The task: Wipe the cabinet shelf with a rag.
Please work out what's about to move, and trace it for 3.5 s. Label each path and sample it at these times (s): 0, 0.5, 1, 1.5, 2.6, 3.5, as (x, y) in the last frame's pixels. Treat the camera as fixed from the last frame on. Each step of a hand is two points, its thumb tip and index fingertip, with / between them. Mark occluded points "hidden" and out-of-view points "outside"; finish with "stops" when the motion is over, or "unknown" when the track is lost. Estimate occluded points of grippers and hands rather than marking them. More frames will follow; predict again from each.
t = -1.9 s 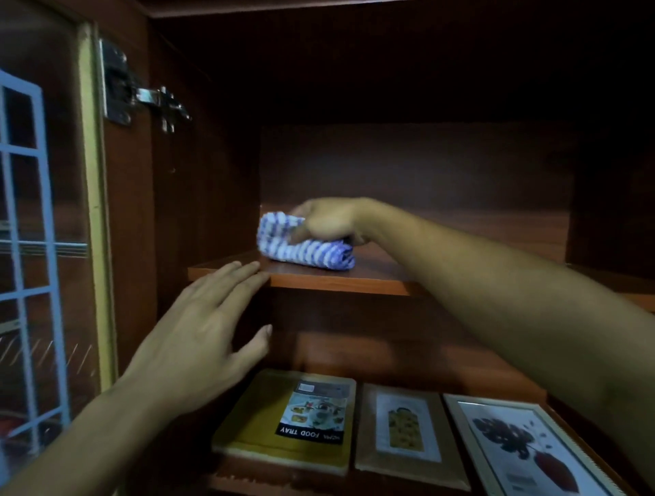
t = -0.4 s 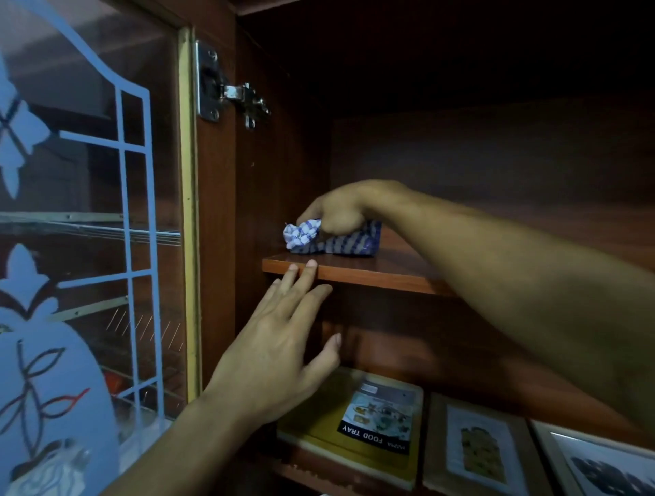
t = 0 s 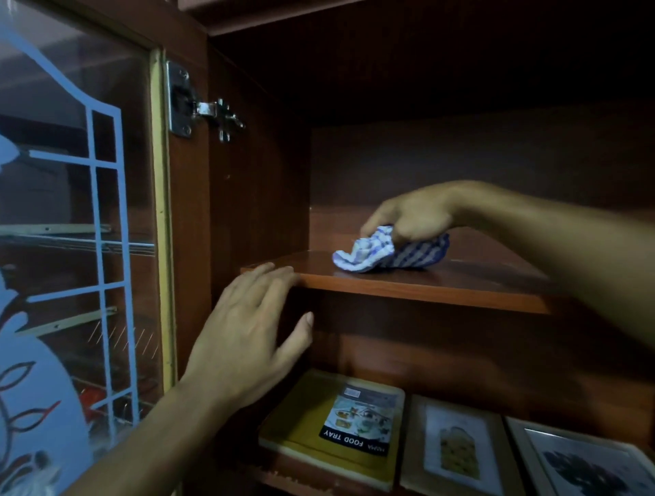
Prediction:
blue and white checked rag: (391, 252) (524, 218) (562, 229) outside (593, 253) (372, 249)
left hand: (310, 316)/(297, 282) (401, 282)/(383, 246) (429, 296)/(401, 279) (447, 292)/(414, 281) (437, 308)/(417, 275) (341, 313)/(335, 268)
right hand: (390, 248)/(373, 262) (510, 199)/(497, 214) (543, 209)/(528, 214) (624, 253)/(633, 268) (561, 245)/(574, 239) (371, 241)/(372, 250)

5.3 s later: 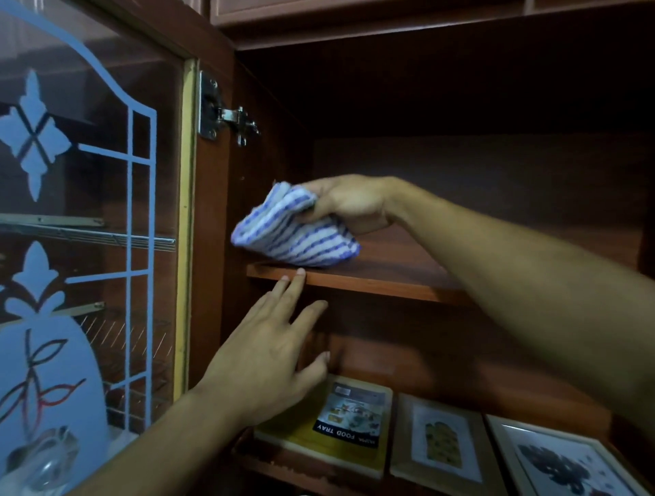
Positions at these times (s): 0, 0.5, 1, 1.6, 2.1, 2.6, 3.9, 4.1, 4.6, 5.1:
blue and white checked rag: (294, 233) (442, 266) (596, 262) outside outside (533, 248) (593, 249) (578, 282) (496, 254) (568, 328)
left hand: (333, 353)/(327, 298) (379, 283)/(359, 264) (479, 303)/(452, 285) (496, 298)/(460, 309) (490, 303)/(455, 305) (436, 312)/(419, 278) (411, 327)/(397, 285) (413, 327)/(400, 286) (413, 342)/(405, 286) (415, 388)/(416, 313)
right hand: (304, 228)/(274, 218) (463, 264)/(432, 270) (583, 239)/(583, 251) outside/(648, 220) outside (527, 234)/(540, 241) (604, 247)/(595, 241) (561, 277)/(561, 273) (461, 232)/(454, 236) (521, 288)/(511, 294)

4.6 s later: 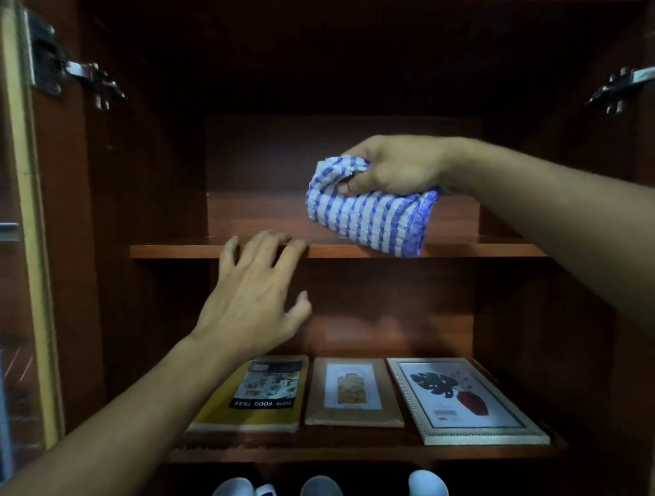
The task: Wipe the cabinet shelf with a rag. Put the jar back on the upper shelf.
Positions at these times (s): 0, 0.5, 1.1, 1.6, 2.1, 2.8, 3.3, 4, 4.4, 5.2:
blue and white checked rag: (370, 211) (422, 253) (484, 385) outside outside outside outside stops
left hand: (307, 294)/(299, 248) (309, 333)/(308, 269) (347, 484)/(345, 396) outside outside outside outside outside unknown
right hand: (339, 192)/(335, 196) (384, 232)/(378, 238) (468, 375)/(453, 373) outside outside outside outside unknown

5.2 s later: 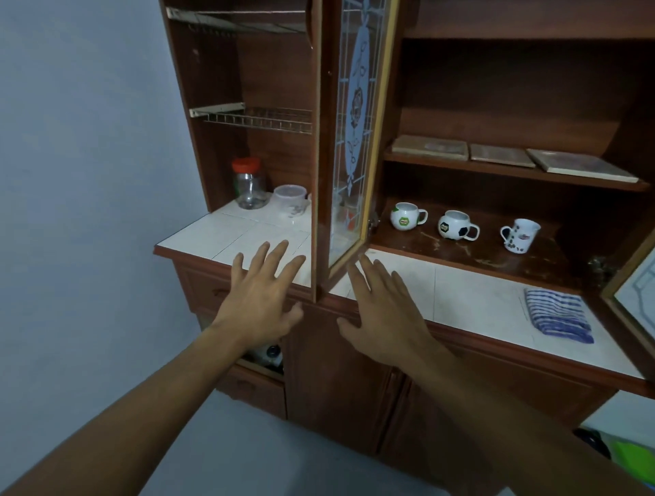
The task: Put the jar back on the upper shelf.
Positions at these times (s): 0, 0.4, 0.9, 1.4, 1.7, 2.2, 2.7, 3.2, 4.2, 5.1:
left hand: (301, 305)/(300, 255) (234, 298)/(229, 250) (162, 279)/(167, 232) (168, 253)/(178, 218) (170, 232)/(181, 202) (192, 214)/(202, 187) (216, 196)/(222, 170) (230, 184)/(240, 169) (247, 167)/(245, 155) (255, 173)/(244, 157)
right hand: (334, 312)/(350, 256) (273, 304)/(287, 248) (199, 286)/(217, 233) (211, 257)/(229, 213) (200, 237)/(220, 199) (208, 222)/(226, 187) (230, 206)/(246, 177) (251, 199)/(268, 177) (270, 200)/(293, 190) (274, 199)/(299, 189)

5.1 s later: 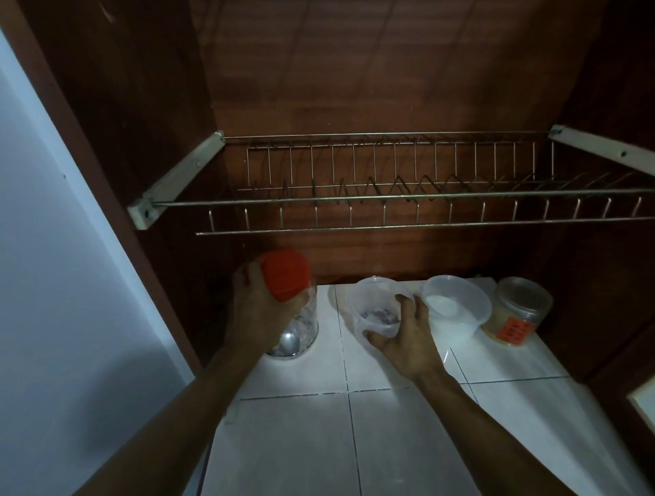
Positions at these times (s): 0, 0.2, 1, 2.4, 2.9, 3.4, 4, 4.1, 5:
clear jar with red lid: (288, 304) (288, 304) (289, 304) (300, 343) (294, 388) outside outside outside hidden
clear plastic tub with a little white powder: (378, 308) (378, 307) (378, 308) (406, 359) (432, 414) outside outside outside hidden
left hand: (312, 293)/(261, 256) (312, 293)/(261, 255) (310, 295)/(265, 254) (330, 351)/(264, 286) (330, 416)/(248, 329) outside/(284, 446) unknown
right hand: (362, 330)/(395, 291) (361, 329)/(396, 290) (358, 330)/(395, 295) (390, 402)/(435, 334) (418, 481)/(470, 391) outside outside unknown

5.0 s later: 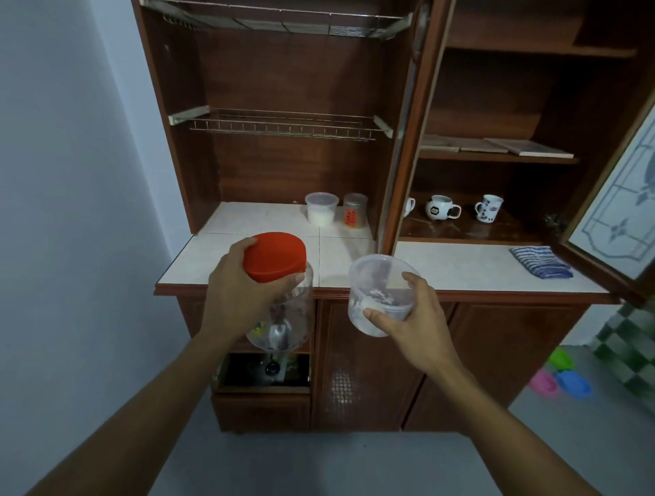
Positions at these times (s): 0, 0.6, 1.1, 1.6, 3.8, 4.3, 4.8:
clear jar with red lid: (277, 291) (370, 287) (470, 276) (477, 242) (480, 48) (469, 15) outside
clear plastic tub with a little white powder: (382, 294) (477, 296) (554, 283) (555, 254) (534, 58) outside outside
left hand: (299, 275)/(254, 235) (396, 269)/(346, 226) (504, 258)/(437, 217) (511, 228)/(452, 187) outside unknown
right hand: (368, 311)/(402, 269) (469, 311)/(498, 271) (547, 296)/(567, 257) (548, 261)/(569, 230) (537, 51)/(540, 41) outside outside

